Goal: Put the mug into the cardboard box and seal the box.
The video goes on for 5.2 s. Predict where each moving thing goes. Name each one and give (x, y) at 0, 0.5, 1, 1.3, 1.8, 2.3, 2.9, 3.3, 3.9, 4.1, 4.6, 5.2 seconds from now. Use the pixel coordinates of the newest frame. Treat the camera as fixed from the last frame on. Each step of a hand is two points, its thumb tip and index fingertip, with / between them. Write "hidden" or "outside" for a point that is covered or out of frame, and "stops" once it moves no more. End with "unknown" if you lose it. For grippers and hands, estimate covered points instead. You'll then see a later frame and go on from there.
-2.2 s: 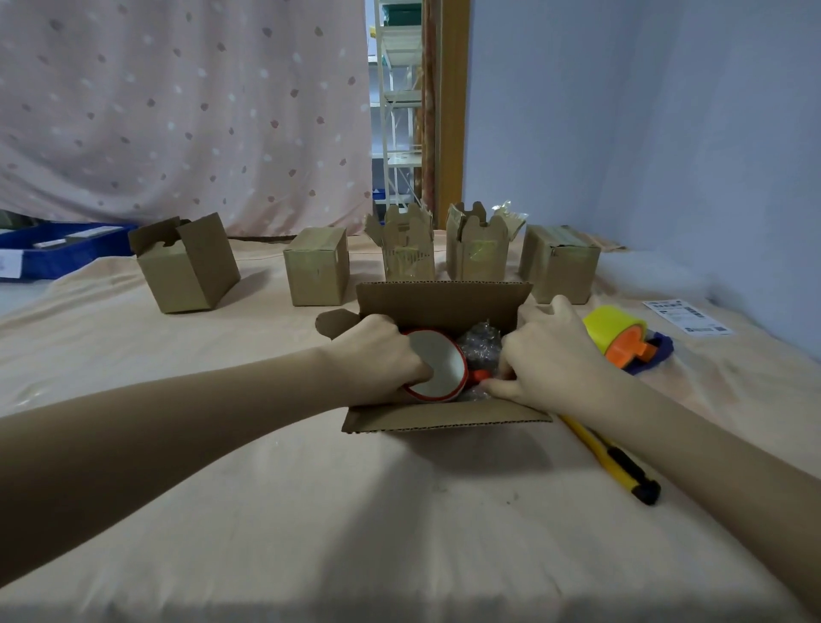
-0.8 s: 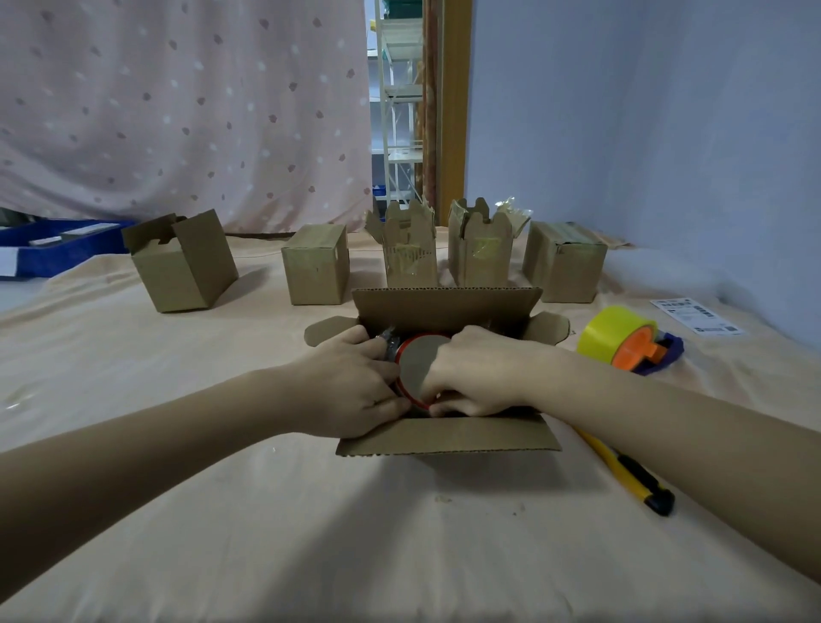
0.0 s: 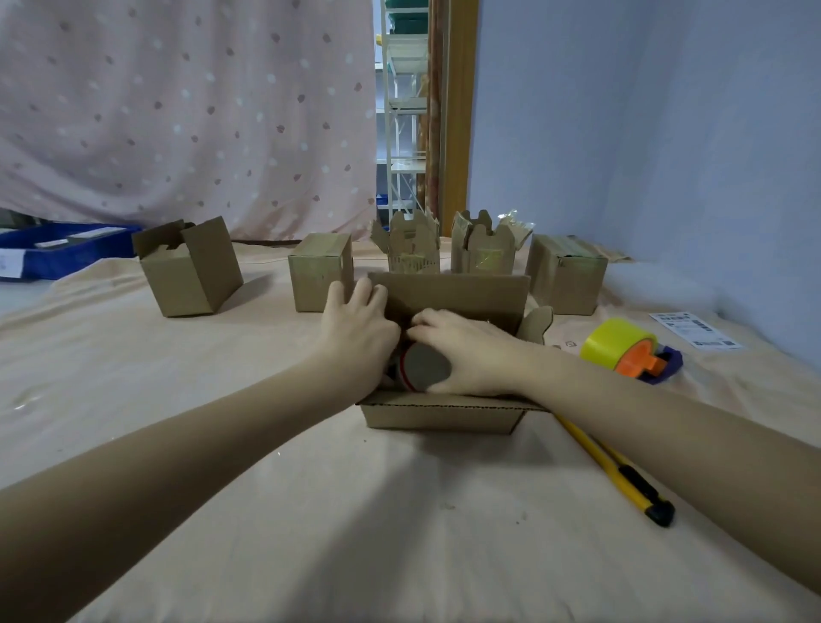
red mug with white interior: (425, 366) (419, 374) (414, 369) (429, 378) (435, 367) (434, 368) (422, 346) (440, 346) stops
brown cardboard box: (445, 375) (446, 379) (453, 381) (449, 390) (451, 384) (449, 379) (448, 371) (441, 368) (444, 368) (443, 369) (432, 407) (434, 429)
left hand: (391, 358)/(384, 329) (383, 338)/(372, 334) (388, 367)/(386, 339) (380, 341)/(369, 359) (456, 398)/(389, 392) (437, 387)/(420, 401) (397, 317)/(387, 307) (400, 352)/(399, 332) (399, 315)/(365, 271) (409, 326)/(363, 311) (365, 352)/(343, 336) (404, 470)/(381, 362)
right hand: (421, 379)/(400, 327) (417, 387)/(402, 341) (410, 387)/(404, 341) (450, 412)/(451, 386) (448, 400)/(450, 398) (455, 395)/(447, 395) (443, 362)/(434, 371) (436, 377)/(443, 387) (448, 343)/(453, 357) (530, 315)/(549, 290) (534, 347)/(537, 374) (540, 427)/(498, 367)

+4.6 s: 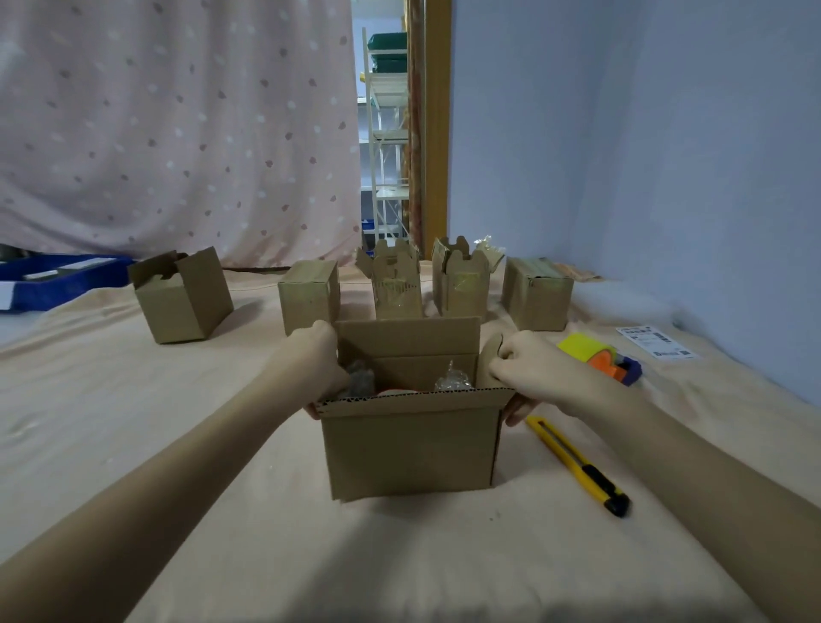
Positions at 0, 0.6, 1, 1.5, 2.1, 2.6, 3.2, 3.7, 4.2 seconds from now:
brown cardboard box: (410, 417) (410, 433) (411, 427) (410, 426) (413, 429) (432, 425) (449, 417) stops
blue and orange tape dispenser with yellow tape roll: (599, 360) (599, 360) (599, 360) (599, 360) (599, 360) (599, 360) (591, 369) (591, 359) (546, 273)
left hand: (349, 370)/(329, 355) (381, 468)/(363, 377) (348, 388)/(361, 400) (351, 382)/(339, 314) (369, 382)/(383, 362) (423, 437)/(416, 363) (434, 420)/(428, 358) (431, 375)/(421, 377) (440, 370)/(433, 342)
right hand: (499, 360)/(501, 384) (497, 426)/(466, 379) (476, 386)/(463, 391) (467, 389)/(479, 315) (445, 387)/(447, 375) (455, 406)/(455, 374) (568, 404)/(592, 406) (574, 404)/(594, 399) (509, 249)/(537, 267)

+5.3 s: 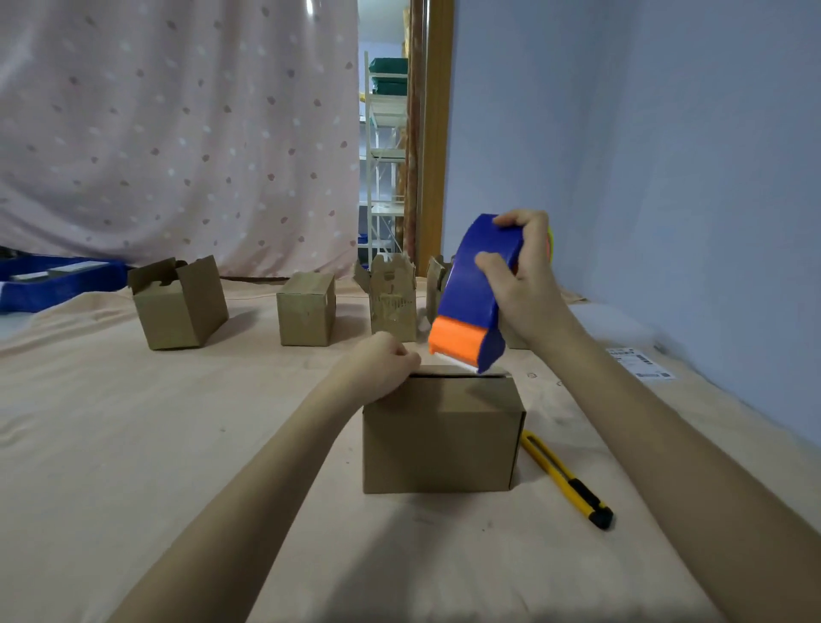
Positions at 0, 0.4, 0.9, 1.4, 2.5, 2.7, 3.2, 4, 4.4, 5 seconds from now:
blue and orange tape dispenser with yellow tape roll: (488, 285) (477, 292) (469, 317) (463, 324) (493, 337) (488, 337) (481, 338) (480, 344) stops
left hand: (416, 352)/(409, 373) (406, 367)/(407, 359) (377, 312)/(414, 347) (382, 339)/(397, 348) (352, 341)/(362, 351) (349, 343)/(354, 357) (354, 343)/(353, 364) (342, 355)/(342, 388) (345, 364)/(347, 399) (358, 389)/(372, 420)
right hand: (474, 252)/(493, 222) (491, 261)/(524, 256) (480, 291)/(520, 293) (455, 296)/(509, 298) (467, 315)/(529, 294) (452, 319)/(517, 292) (431, 332)/(494, 285) (432, 341)/(481, 298) stops

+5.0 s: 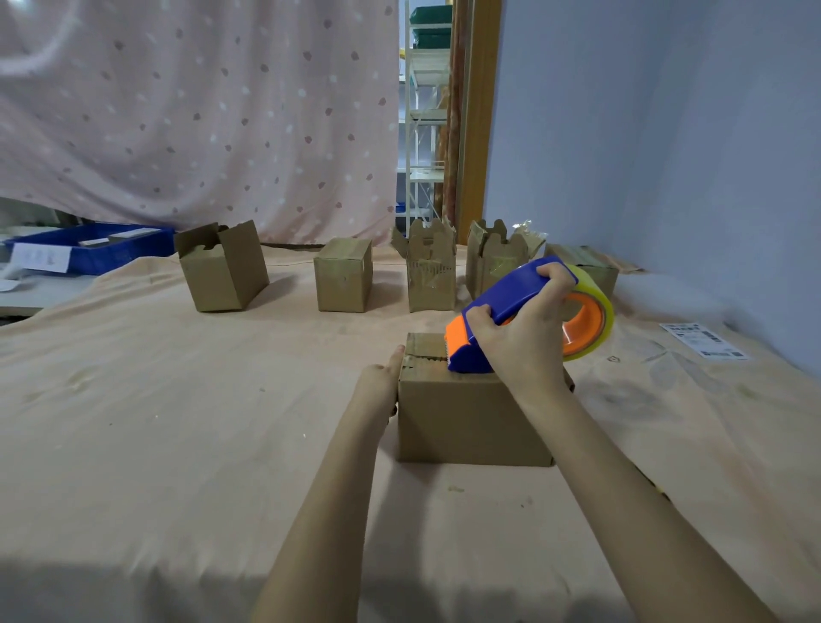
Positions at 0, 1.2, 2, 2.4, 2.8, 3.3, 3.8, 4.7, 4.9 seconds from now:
brown cardboard box: (475, 402) (482, 404) (492, 403) (487, 400) stops
blue and orange tape dispenser with yellow tape roll: (529, 315) (534, 316) (594, 311) (582, 297) (592, 305) (703, 331) (702, 340) (630, 353) (628, 352)
left hand: (395, 357)/(409, 389) (471, 363)/(455, 322) (470, 358)/(455, 336) (536, 370)/(509, 328) (543, 373)/(515, 326) (542, 373)/(510, 326) (537, 398)/(520, 329) (538, 409)/(528, 332) (538, 408)/(527, 331)
right hand: (476, 309)/(531, 264) (483, 307)/(536, 263) (538, 305)/(587, 262) (514, 301)/(555, 244) (531, 306)/(580, 252) (673, 303)/(743, 289) (647, 339)/(710, 294) (562, 347)/(606, 309) (561, 343)/(603, 305)

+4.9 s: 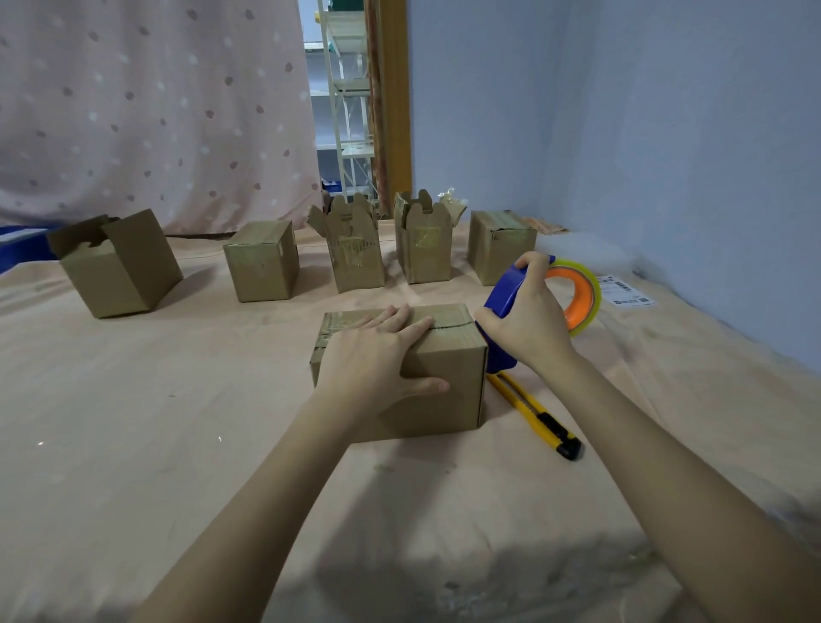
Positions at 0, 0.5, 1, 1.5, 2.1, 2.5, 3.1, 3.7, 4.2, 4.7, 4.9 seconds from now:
brown cardboard box: (400, 372) (400, 373) (368, 367) (353, 362) (369, 362) (364, 369) (356, 381) stops
blue and orange tape dispenser with yellow tape roll: (538, 308) (529, 332) (534, 331) (508, 346) (508, 348) (516, 349) (485, 368) (474, 364) (458, 350) (450, 345) (471, 334)
left hand: (452, 374)/(440, 299) (456, 378)/(440, 302) (357, 375)/(392, 306) (396, 347)/(380, 345) (381, 375)/(385, 326) (381, 403)/(383, 334) (336, 359)/(343, 353) (356, 361)/(379, 400) (344, 351)/(351, 393) (329, 361)/(332, 399) (289, 365)/(305, 412)
right hand: (476, 307)/(512, 265) (471, 323)/(501, 291) (482, 322)/(512, 283) (458, 334)/(489, 298) (458, 331)/(492, 297) (476, 324)/(512, 295) (485, 328)/(527, 323) (473, 338)/(538, 326) (454, 315)/(525, 301) (452, 313)/(518, 300) (476, 307)/(541, 296)

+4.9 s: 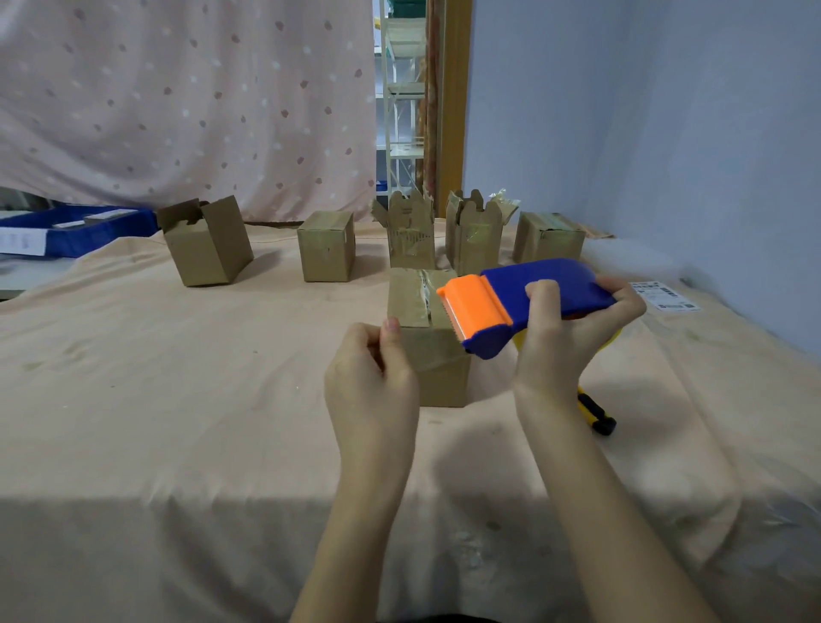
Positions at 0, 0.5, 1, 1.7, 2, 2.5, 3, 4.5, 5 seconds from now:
blue and orange tape dispenser with yellow tape roll: (531, 304) (614, 304) (606, 279) (585, 290) (557, 302) (548, 296) (547, 301) (530, 305) (519, 345)
left hand: (385, 315)/(394, 353) (329, 297)/(343, 327) (366, 291)/(367, 325) (362, 303)/(363, 335) (375, 317)/(380, 350) (377, 323)/(381, 355) (377, 325)/(385, 352) (408, 348)/(405, 319) (399, 360)/(400, 327)
right hand: (538, 281)/(595, 276) (603, 288)/(677, 275) (546, 278)/(613, 233) (529, 285)/(583, 241) (506, 297)/(552, 255) (488, 283)/(528, 243) (490, 283)/(531, 247) (495, 315)/(545, 241) (520, 391)/(529, 339)

